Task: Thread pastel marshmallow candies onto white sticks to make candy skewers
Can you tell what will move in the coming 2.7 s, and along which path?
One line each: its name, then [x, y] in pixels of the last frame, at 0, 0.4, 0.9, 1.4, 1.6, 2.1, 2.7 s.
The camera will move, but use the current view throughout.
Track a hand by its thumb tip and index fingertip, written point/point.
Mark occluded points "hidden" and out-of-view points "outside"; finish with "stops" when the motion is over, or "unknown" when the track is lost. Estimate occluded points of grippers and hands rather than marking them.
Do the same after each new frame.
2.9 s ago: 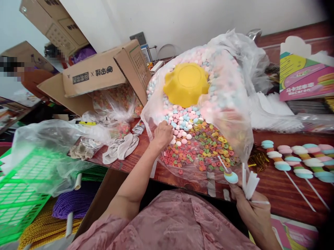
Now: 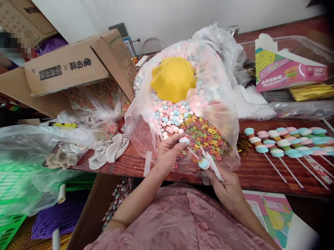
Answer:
white stick skewer with blue marshmallow: [203, 163] [202, 162] [201, 164] [224, 166] [221, 166] [216, 165] [214, 163]
bunch of white sticks: [214, 167] [214, 166] [217, 169] [242, 173] [238, 172] [231, 168] [225, 165]
pink and blue marshmallow: [184, 141] [188, 144] [198, 153] [219, 157] [216, 157] [210, 156] [208, 154]
left hand: [188, 143]/[186, 135] [191, 148]/[190, 141] [199, 157]/[202, 153] [191, 137]/[194, 137] [193, 138]/[195, 139] [190, 138]/[191, 138] [191, 137]/[195, 136]
right hand: [207, 173]/[200, 172] [205, 171]/[197, 167] [200, 170]/[201, 182] [224, 173]/[219, 174] [221, 176]/[217, 178] [218, 173]/[216, 179] [218, 171]/[210, 168]

